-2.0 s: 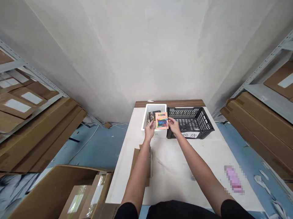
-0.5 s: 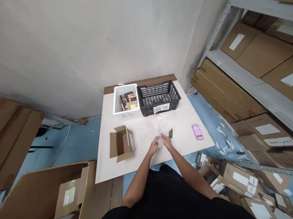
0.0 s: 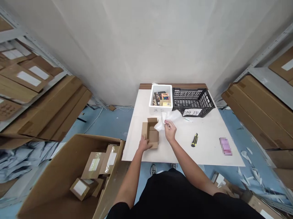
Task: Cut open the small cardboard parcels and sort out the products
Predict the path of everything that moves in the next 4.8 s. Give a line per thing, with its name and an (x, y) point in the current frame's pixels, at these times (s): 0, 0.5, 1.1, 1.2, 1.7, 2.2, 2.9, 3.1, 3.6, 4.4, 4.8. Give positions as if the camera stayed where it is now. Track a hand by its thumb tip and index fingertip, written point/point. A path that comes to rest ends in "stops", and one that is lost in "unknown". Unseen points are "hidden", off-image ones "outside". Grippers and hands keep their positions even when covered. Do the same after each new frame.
white wrapping sheet: (167, 120) (152, 134) (190, 136) (197, 138) outside outside hidden hidden hidden hidden hidden
small open cardboard box: (151, 133) (153, 133) (187, 136) (192, 137) (287, 204) outside hidden hidden hidden hidden hidden
left hand: (152, 144)/(150, 140) (150, 148)/(152, 145) (178, 149)/(181, 147) (184, 150)/(186, 149) (265, 205)/(265, 206) outside (247, 177)/(256, 174) (213, 164)/(218, 157) (131, 171)/(131, 162) (77, 189)/(71, 182) (86, 185)/(78, 182)
right hand: (166, 125)/(164, 122) (154, 143)/(152, 138) (186, 153)/(187, 144) (193, 157)/(194, 148) outside/(272, 215) outside (263, 184)/(269, 176) (228, 166)/(230, 156) (142, 165)/(140, 154) (87, 164)/(78, 159) (87, 161)/(79, 159)

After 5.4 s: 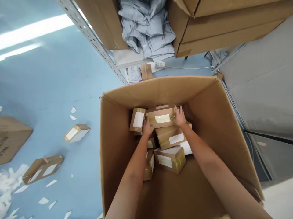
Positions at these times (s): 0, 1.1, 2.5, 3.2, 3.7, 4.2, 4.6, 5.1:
taped cardboard parcel with white labels: (162, 117) (205, 145) outside outside outside outside outside outside
left hand: (154, 127)/(148, 116) (175, 149)/(174, 117) outside outside outside outside outside outside
right hand: (174, 118)/(175, 107) (226, 169)/(263, 141) outside outside outside unknown

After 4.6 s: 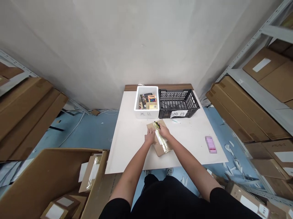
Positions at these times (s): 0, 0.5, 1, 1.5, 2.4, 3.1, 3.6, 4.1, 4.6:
black and yellow utility knife: (157, 127) (157, 128) (161, 134) (172, 153) (180, 128) (180, 139) (180, 139) (180, 142) (180, 146)
left hand: (157, 144)/(155, 129) (158, 145)/(156, 129) (158, 144)/(156, 129) (158, 144)/(156, 129) (161, 142)/(154, 139) (171, 144)/(166, 132) stops
right hand: (159, 129)/(158, 124) (159, 131)/(158, 126) (162, 141)/(160, 133) (176, 162)/(171, 153) (178, 128)/(178, 129) (177, 133)/(179, 138) (177, 135)/(179, 139) (177, 138)/(178, 142) (178, 141)/(178, 146)

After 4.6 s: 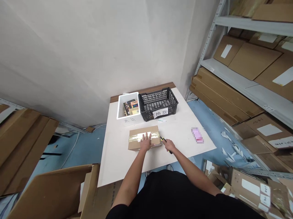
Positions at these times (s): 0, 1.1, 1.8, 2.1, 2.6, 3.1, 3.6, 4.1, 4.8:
taped cardboard parcel with white labels: (144, 138) (144, 138) (145, 138) (146, 138) (138, 137) (135, 139) (136, 141) stops
black and yellow utility knife: (165, 144) (163, 138) (163, 138) (166, 140) (150, 127) (150, 140) (157, 139) (156, 143) (156, 141)
left hand: (155, 143)/(151, 133) (156, 143)/(151, 134) (157, 144)/(152, 134) (153, 141)/(152, 134) (133, 146)/(132, 141) (134, 153)/(140, 138) (145, 148)/(142, 138) stops
right hand: (162, 140)/(163, 144) (161, 134)/(161, 138) (162, 138)/(164, 141) (163, 140)/(165, 144) (145, 132)/(151, 130) (145, 145)/(151, 143) (156, 136)/(156, 135) (153, 140)/(154, 139) (153, 140)/(154, 140)

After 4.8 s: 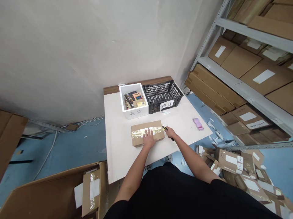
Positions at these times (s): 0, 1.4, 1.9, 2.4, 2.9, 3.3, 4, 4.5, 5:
taped cardboard parcel with white labels: (147, 133) (147, 133) (154, 132) (144, 133) stops
black and yellow utility knife: (167, 131) (170, 138) (167, 124) (159, 129) (157, 134) (153, 140) (137, 119) (139, 122) (148, 132)
left hand: (158, 138)/(151, 130) (157, 137)/(152, 130) (152, 137)/(147, 133) (134, 138)/(134, 139) (137, 143)/(139, 143) (134, 135)/(130, 129) (142, 143)/(139, 128) (145, 141)/(140, 127) (145, 140)/(139, 127)
right hand: (165, 130)/(164, 130) (168, 134)/(168, 134) (164, 121)/(166, 123) (158, 122)/(157, 126) (153, 128)/(153, 132) (149, 134)/(151, 138) (138, 122)/(136, 118) (141, 126)/(139, 122) (148, 137)/(146, 132)

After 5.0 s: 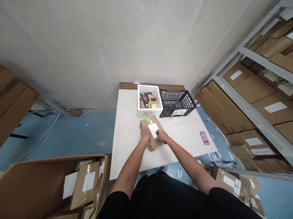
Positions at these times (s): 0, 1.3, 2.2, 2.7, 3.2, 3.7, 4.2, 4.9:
taped cardboard parcel with white labels: (153, 132) (162, 133) (161, 132) (162, 133) (162, 133) (161, 131) (167, 133) (167, 133)
black and yellow utility knife: (158, 134) (180, 127) (176, 129) (178, 132) (180, 138) (177, 135) (180, 130) (179, 117)
left hand: (154, 141)/(149, 128) (168, 140)/(163, 140) (171, 139)/(164, 130) (171, 139)/(164, 130) (172, 139)/(164, 130) (161, 129)/(156, 124) (162, 141)/(165, 130) (175, 142)/(167, 131)
right hand: (158, 139)/(156, 134) (179, 124)/(179, 123) (177, 134)/(175, 130) (177, 136)/(177, 131) (180, 141)/(178, 137) (173, 133)/(176, 130) (175, 128)/(179, 124) (174, 123)/(178, 117)

